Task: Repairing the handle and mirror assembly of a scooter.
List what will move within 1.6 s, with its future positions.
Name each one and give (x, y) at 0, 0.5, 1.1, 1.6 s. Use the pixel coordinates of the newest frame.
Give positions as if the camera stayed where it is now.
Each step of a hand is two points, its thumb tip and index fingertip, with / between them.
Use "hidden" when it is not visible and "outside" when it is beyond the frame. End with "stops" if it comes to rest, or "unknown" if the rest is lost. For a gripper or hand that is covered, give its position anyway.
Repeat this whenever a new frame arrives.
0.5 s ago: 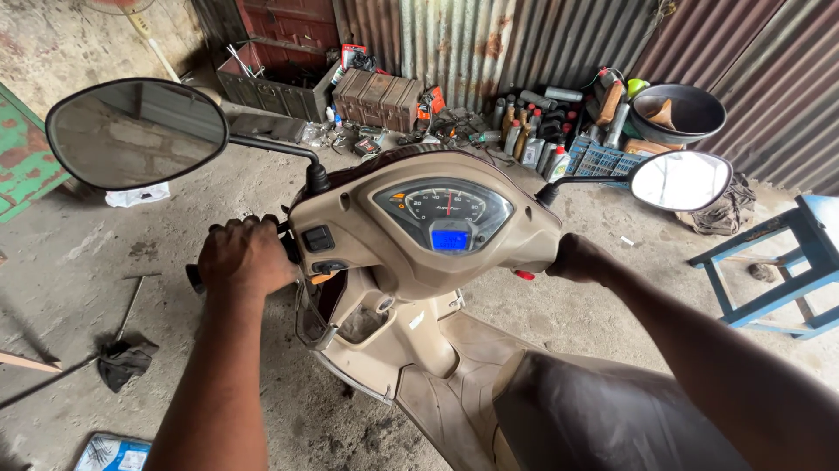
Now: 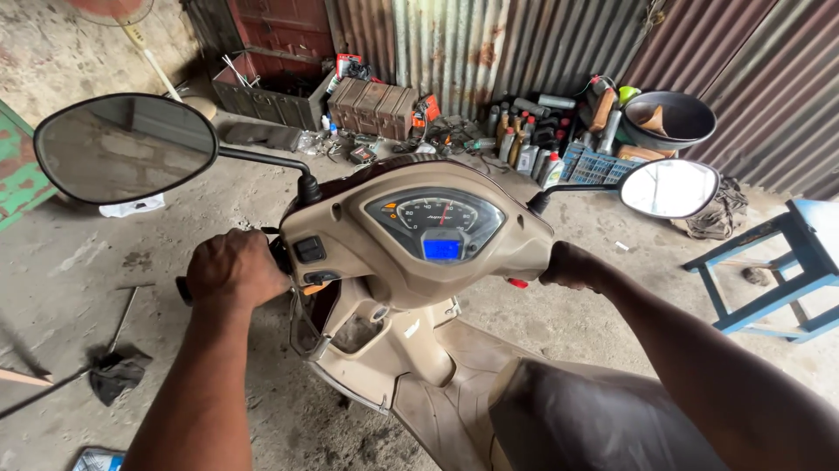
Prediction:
left hand: (295, 275)/(254, 268) (283, 277)/(254, 266) (287, 277)/(255, 247) (285, 276)/(256, 255)

